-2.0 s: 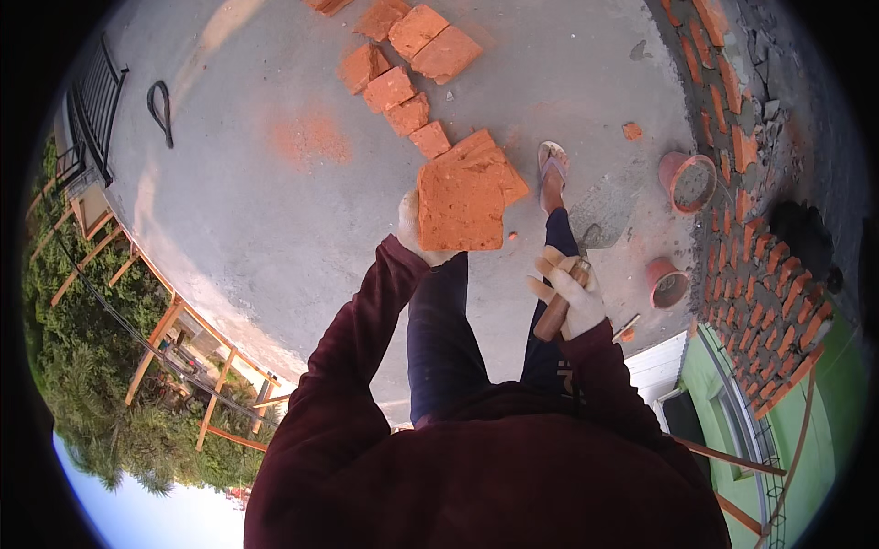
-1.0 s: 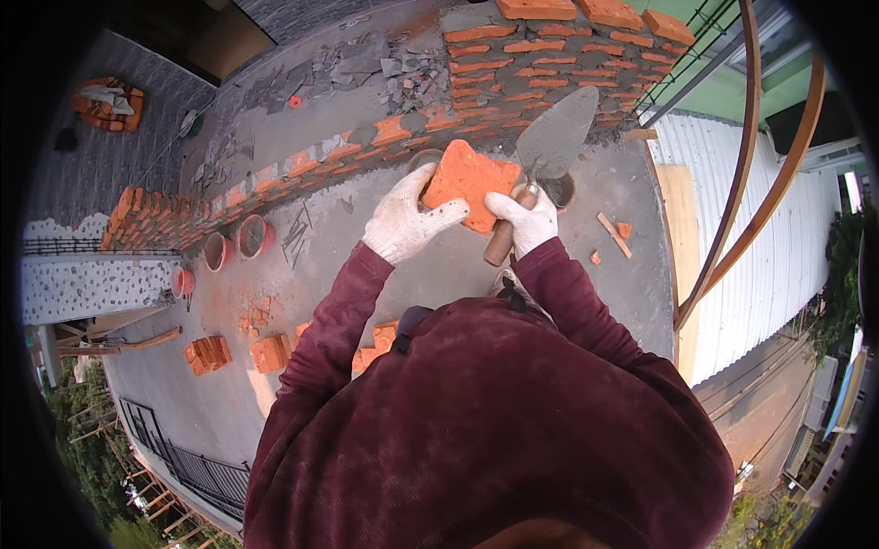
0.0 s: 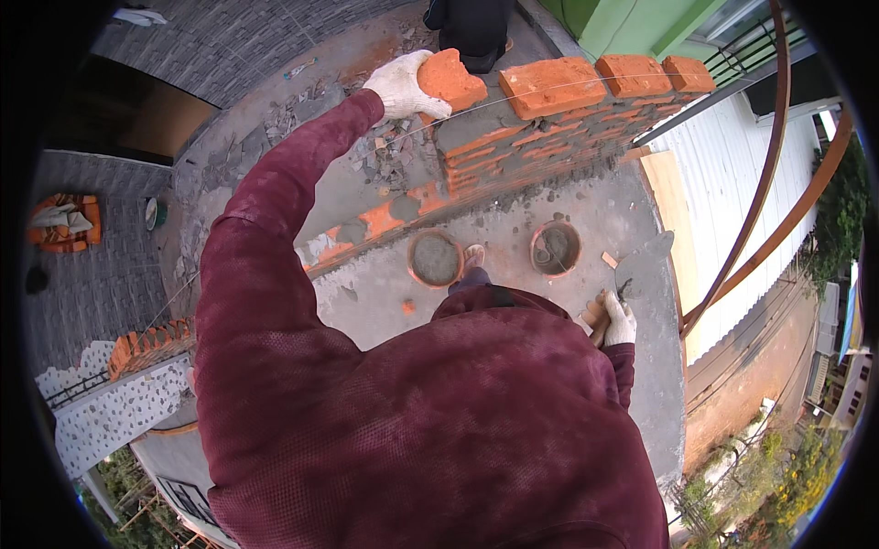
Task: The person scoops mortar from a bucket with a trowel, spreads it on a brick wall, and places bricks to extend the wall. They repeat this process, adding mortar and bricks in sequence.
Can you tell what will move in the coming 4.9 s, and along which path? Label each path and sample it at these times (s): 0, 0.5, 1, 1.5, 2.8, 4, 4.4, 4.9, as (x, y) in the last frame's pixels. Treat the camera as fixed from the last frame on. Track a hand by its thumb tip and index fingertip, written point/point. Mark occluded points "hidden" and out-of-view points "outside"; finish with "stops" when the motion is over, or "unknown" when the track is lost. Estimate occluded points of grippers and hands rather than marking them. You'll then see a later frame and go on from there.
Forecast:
broken orange half brick: (450, 80) (468, 103) (459, 110) (466, 117) (464, 119) (458, 107) (466, 109) (450, 118)
steel trowel with wooden handle: (635, 279) (625, 231) (679, 40) (489, 22) (488, 32) outside (457, 81) (621, 20)
left hand: (444, 110)/(435, 58) (462, 132)/(448, 79) (446, 107)/(442, 85) (449, 106)/(449, 97) (447, 106)/(445, 101) (432, 128)/(450, 111) (442, 144)/(467, 127) (421, 84)/(436, 60)
right hand: (610, 294)/(604, 295) (601, 257)/(596, 262) (620, 52)/(602, 48) (460, 60)/(467, 51) (456, 77)/(471, 72) (507, 5)/outside (505, 76)/(486, 75) (692, 47)/(664, 26)

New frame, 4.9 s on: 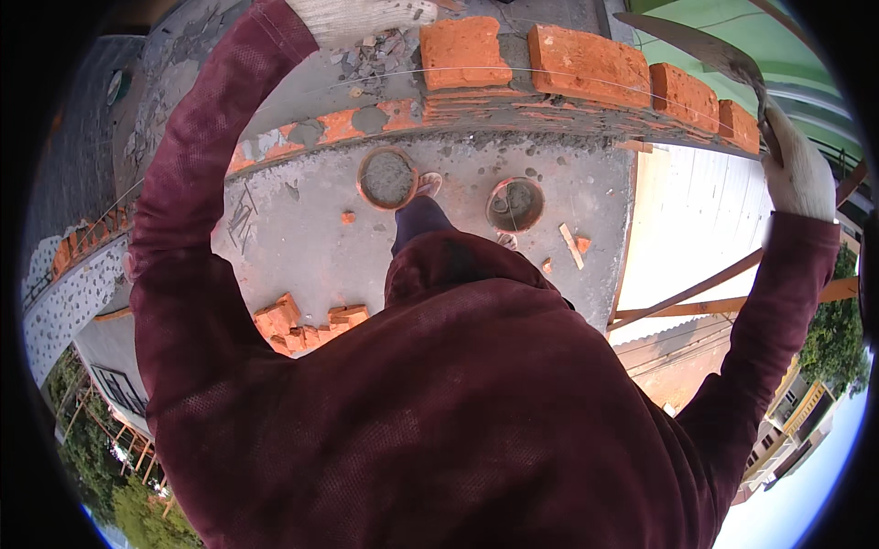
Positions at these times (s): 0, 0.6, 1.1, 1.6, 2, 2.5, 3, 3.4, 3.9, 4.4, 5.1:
steel trowel with wooden handle: (721, 60) (539, 236) (369, 204) (213, 218) (179, 195) (175, 223) (265, 235) (432, 227) (440, 222) (514, 194) (493, 325)
orange mortar bucket: hidden (185, 246) (185, 246) (185, 246) (185, 246) (184, 249) (290, 263) (420, 261) (453, 230) stops
orange mortar bucket: (515, 205) (515, 205) (515, 205) (515, 205) (515, 205) (515, 205) (515, 205) (515, 205) (515, 205) (514, 205) (513, 279)
left hand: (422, 16)/outside (401, 365)/(397, 364) (346, 358)/(352, 354) (367, 390)/(372, 388) (333, 379)/(340, 379) (312, 408)/(314, 407) (248, 387)/(248, 385) (312, 369)/(315, 366) (428, 404)/(420, 392) (457, 359)/(454, 349) (464, 272)/(483, 256)
right hand: (778, 144)/(765, 103) (553, 275)/(552, 266) (403, 230)/(399, 213) (220, 241)/(227, 238) (185, 215)/(187, 211) (181, 245)/(187, 244) (265, 274)/(273, 274) (417, 256)/(419, 258) (432, 255)/(436, 251) (507, 222)/(510, 222) (510, 357)/(506, 346)

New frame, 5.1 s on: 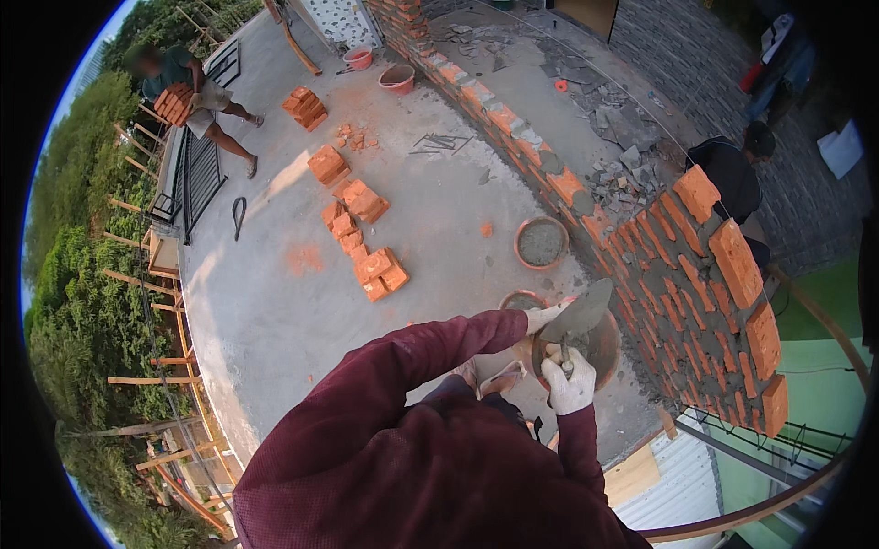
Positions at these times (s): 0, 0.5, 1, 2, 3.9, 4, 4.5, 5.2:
steel trowel with wooden handle: (574, 323) (570, 307) (416, 277) (474, 299) (526, 380) (522, 376) (539, 362) (553, 333)
orange mortar bucket: (577, 349) (477, 282) (433, 278) (472, 287) (523, 354) (519, 349) (468, 362) (451, 397)
left hand: (558, 308)/(564, 326) (454, 261)/(454, 249) (397, 231)/(397, 237) (428, 256)/(427, 257) (503, 349)/(494, 350) (498, 351)/(489, 351) (443, 374)/(438, 376) (415, 397)/(415, 402)
right hand: (547, 364)/(552, 354) (560, 373)/(575, 355) (463, 315)/(460, 295) (535, 314)/(527, 287) (569, 404)/(560, 397) (565, 403)/(555, 397) (570, 399)/(564, 392) (541, 360)/(545, 364)

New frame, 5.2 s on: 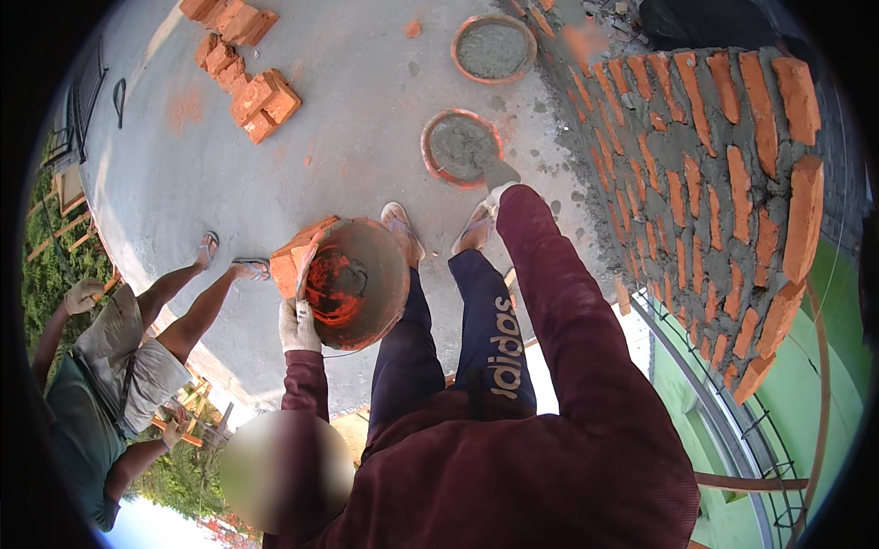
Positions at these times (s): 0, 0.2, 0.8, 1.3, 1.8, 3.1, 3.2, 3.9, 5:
steel trowel with wooden handle: (500, 176) (536, 206) (394, 145) (286, 338) (382, 275) (587, 185) (569, 164) (401, 351) (508, 181)
orange mortar bucket: (353, 283) (356, 309) (375, 151) (340, 119) (354, 111) (405, 100) (415, 100) (389, 310) (327, 265)
left hand: (301, 299)/(304, 303) (291, 275)/(298, 283) (223, 73)/(247, 78) (126, 114)/(160, 102) (122, 102)/(157, 89) unknown
right hand: (481, 214)/(486, 217) (537, 256)/(544, 246) (480, 267)/(490, 216) (431, 387)/(423, 352) (552, 317)/(551, 268) (592, 277)/(626, 224) (582, 269)/(608, 208) (507, 406)/(479, 374) (504, 208)/(509, 209)

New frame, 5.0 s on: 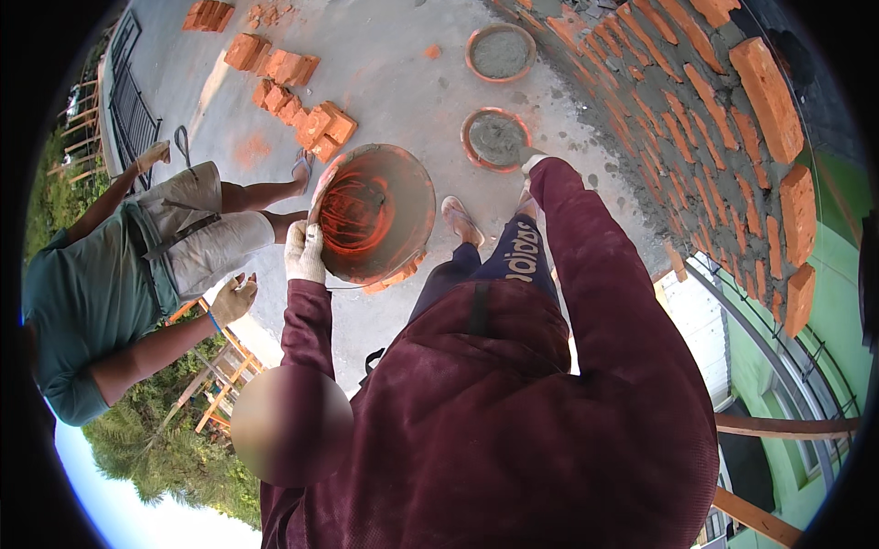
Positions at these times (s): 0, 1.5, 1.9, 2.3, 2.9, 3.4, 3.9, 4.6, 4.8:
steel trowel with wooden handle: (525, 156) (352, 198) (553, 187) (578, 163) (583, 281) (585, 181) (543, 151) (525, 130) (533, 120)
orange mortar bucket: (372, 214) (281, 176) (291, 260) (275, 251) (225, 170) outside stops
left hand: (313, 224)/(315, 229) (261, 159)/(266, 157) (274, 243)/(282, 232) (265, 226)/(279, 224) (215, 170)/(236, 156) (397, 209)/(393, 210) (441, 257)/(413, 233) (449, 256)/(426, 239) (451, 256)/(432, 243)
right hand: (527, 180)/(532, 180) (460, 228)/(422, 228) (541, 206)/(537, 210) (548, 183)/(548, 188) (560, 288)/(556, 293) (550, 213)/(551, 218) (510, 177)/(514, 176) (501, 147)/(500, 150) (507, 147)/(508, 151)

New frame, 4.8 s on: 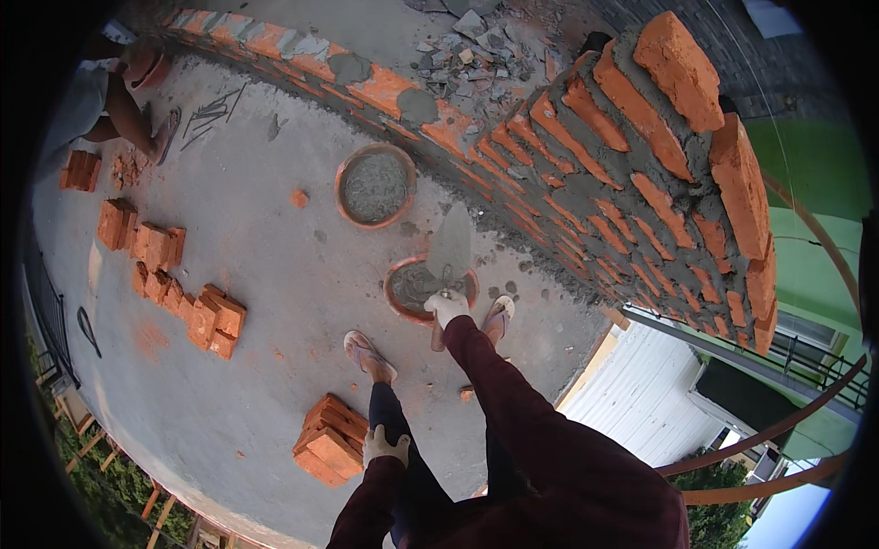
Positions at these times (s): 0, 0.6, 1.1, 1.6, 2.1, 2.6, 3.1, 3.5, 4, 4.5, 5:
steel trowel with wooden handle: (449, 257) (421, 289) (460, 275) (471, 272) (458, 283) (463, 280) (548, 338) (814, 235) (769, 133) (768, 261) (734, 173)
left hand: (406, 437)/(379, 425) (405, 444)/(384, 433) (410, 441)/(390, 429) (410, 439)/(392, 429) (409, 439)/(391, 429) (407, 437)/(389, 425) (374, 409)/(351, 388) (337, 372)/(318, 353) (365, 302)/(357, 298) (591, 57)/(559, 20) (638, 77)/(614, 34)
right hand: (428, 300)/(430, 303) (435, 319)/(447, 311) (476, 293)/(479, 287) (488, 294)/(495, 290) (467, 305)/(472, 303) (480, 316)/(481, 307) (581, 396)/(580, 384) (803, 344)/(807, 333) (776, 227)/(780, 208) (781, 320)/(757, 327) (753, 233)/(728, 248)

